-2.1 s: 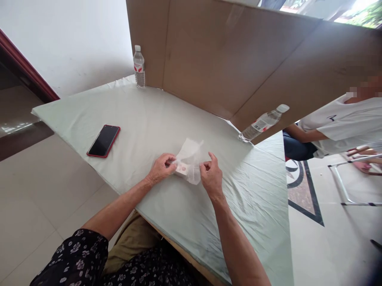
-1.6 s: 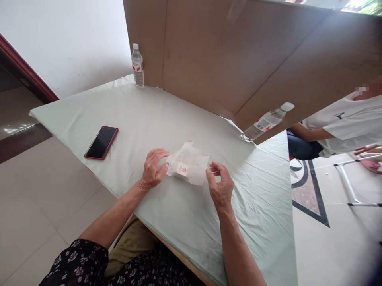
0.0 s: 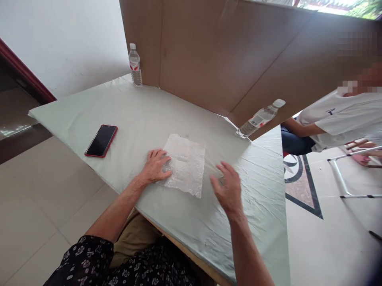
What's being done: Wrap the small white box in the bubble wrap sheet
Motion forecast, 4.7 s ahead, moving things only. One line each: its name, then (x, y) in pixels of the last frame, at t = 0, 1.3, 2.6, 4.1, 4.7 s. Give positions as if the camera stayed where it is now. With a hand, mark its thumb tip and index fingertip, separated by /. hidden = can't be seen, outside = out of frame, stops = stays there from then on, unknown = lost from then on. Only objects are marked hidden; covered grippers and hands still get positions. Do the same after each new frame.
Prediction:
small white box with red logo: hidden (229, 181) (182, 164) (183, 166) hidden
translucent bubble wrap sheet: (184, 164) (184, 164) (184, 164) (183, 155) (183, 153)
left hand: (169, 172)/(171, 161) (173, 179)/(177, 158) (173, 180)/(176, 157) (180, 162)/(179, 163) (179, 161)/(178, 162)
right hand: (210, 175)/(213, 165) (224, 178)/(232, 172) (185, 176)/(190, 160) (189, 160)/(188, 164) (182, 167)/(180, 165)

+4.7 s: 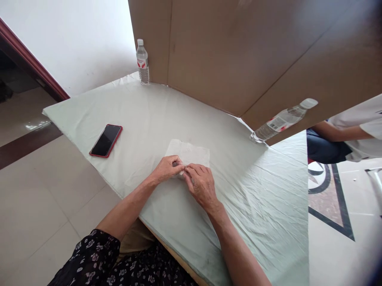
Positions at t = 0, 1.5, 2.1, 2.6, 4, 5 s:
small white box with red logo: hidden hidden (192, 175) hidden hidden (183, 187)
translucent bubble wrap sheet: (188, 157) (195, 160) (196, 164) (192, 159) (190, 161) (185, 180)
left hand: (183, 166)/(181, 167) (182, 170)/(185, 172) (185, 174)/(188, 172) (186, 174)/(188, 174) (185, 176)/(190, 171) (177, 181)/(188, 168)
right hand: (186, 172)/(183, 170) (188, 177)/(183, 168) (200, 173)/(210, 163) (191, 170)/(197, 157) (196, 156)/(199, 151) (187, 187)/(183, 176)

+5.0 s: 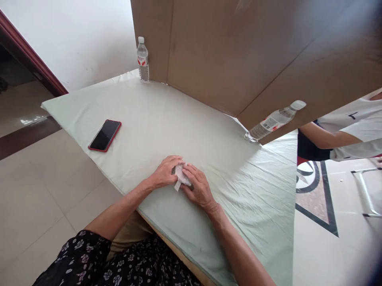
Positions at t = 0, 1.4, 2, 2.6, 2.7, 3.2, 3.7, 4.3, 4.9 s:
small white box with red logo: (180, 182) (183, 172) (181, 168) (183, 166) (183, 166) (182, 164) (181, 163) (178, 174) (178, 174)
translucent bubble wrap sheet: (182, 175) (183, 167) (181, 167) (183, 164) (183, 164) (182, 163) (181, 162) (184, 159) (182, 156)
left hand: (174, 176)/(185, 164) (180, 169)/(186, 161) (179, 163)/(182, 160) (180, 162)/(183, 159) (179, 161)/(182, 158) (178, 168)/(180, 154) (180, 167)/(182, 154) (182, 165)/(182, 154) (178, 157)/(181, 150)
right hand: (184, 181)/(180, 171) (185, 156)/(184, 158) (181, 174)/(180, 164) (182, 170)/(183, 158) (182, 170)/(183, 158) (188, 165)/(185, 161) (186, 155)/(182, 158) (192, 125)/(190, 128) (189, 156)/(189, 156)

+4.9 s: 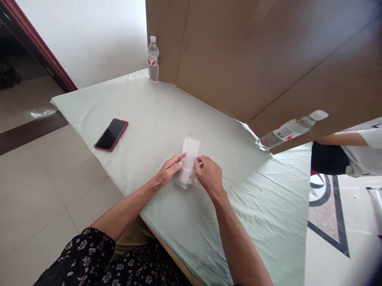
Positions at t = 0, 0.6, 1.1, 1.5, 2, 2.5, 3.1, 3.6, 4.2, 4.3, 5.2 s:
small white box with red logo: (183, 180) (189, 169) (189, 169) (189, 169) (228, 174) (235, 182) (235, 182) (230, 183) (189, 167) stops
left hand: (184, 162)/(188, 154) (166, 159)/(167, 157) (181, 167)/(182, 151) (179, 172)/(182, 163) (182, 185)/(185, 159) (182, 185)/(186, 160) (177, 181)/(181, 161) (176, 182)/(182, 159) (176, 181)/(182, 159) (176, 182)/(182, 159) (179, 195)/(184, 169)
right hand: (196, 161)/(195, 161) (214, 161)/(213, 161) (201, 167)/(198, 161) (191, 196)/(186, 194) (222, 179)/(228, 169) (195, 185)/(194, 174) (217, 186)/(218, 180) (222, 181)/(232, 173) (187, 172)/(189, 159) (187, 172)/(188, 159) (197, 191)/(192, 189)

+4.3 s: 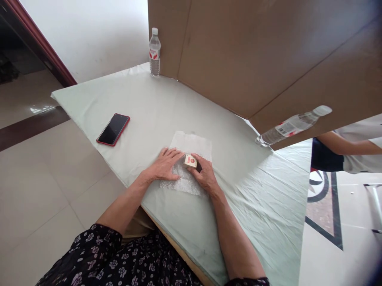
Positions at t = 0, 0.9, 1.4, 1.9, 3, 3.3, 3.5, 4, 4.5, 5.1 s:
small white box with red logo: (191, 161) (191, 163) (191, 163) (191, 162) hidden hidden hidden hidden (193, 175) hidden
translucent bubble wrap sheet: (189, 162) (190, 164) (191, 158) (192, 149) (189, 160) (188, 158) (189, 159) (199, 160) (200, 165) (195, 160)
left hand: (178, 177)/(183, 155) (181, 189)/(186, 165) (180, 182)/(184, 175) (187, 159)/(186, 160) (168, 164)/(166, 158) (166, 165)/(160, 160) (172, 165)/(171, 163) (184, 174)/(187, 173) (187, 175)/(190, 173) (188, 177)/(191, 173)
right hand: (189, 167)/(190, 155) (199, 185)/(194, 184) (202, 179)/(197, 180) (193, 159)/(196, 162) (185, 175)/(182, 171) (184, 173)/(183, 171) (184, 173)/(183, 171) (188, 180)/(187, 175) (204, 177)/(214, 168) (195, 170)/(202, 157)

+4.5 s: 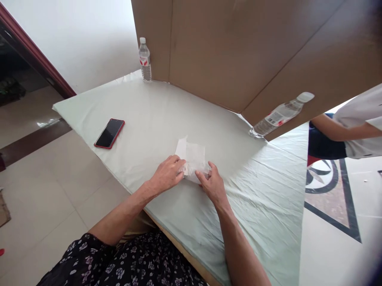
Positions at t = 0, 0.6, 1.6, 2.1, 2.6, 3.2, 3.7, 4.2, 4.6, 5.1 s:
small white box with red logo: (187, 169) hidden hidden hidden hidden (179, 176) (187, 164) (183, 165) (183, 165) (180, 164)
translucent bubble wrap sheet: (192, 160) (187, 155) (185, 157) (186, 159) (186, 161) (182, 173) (186, 159) (183, 158) (184, 160) (180, 163)
left hand: (181, 170)/(184, 168) (182, 172)/(185, 168) (182, 172)/(186, 158) (182, 172)/(188, 165) (182, 171)/(182, 160) (173, 179)/(181, 164) (185, 156)/(186, 155) (183, 160)/(181, 146) (183, 161)/(183, 147) (183, 155)/(185, 157)
right hand: (198, 171)/(208, 162) (187, 164)/(194, 152) (193, 161)/(192, 147) (190, 151)/(197, 145) (184, 156)/(184, 157) (188, 178)/(179, 168) (188, 152)/(186, 155) (187, 156)/(187, 151) (185, 147)/(185, 144) (185, 164)/(182, 162)

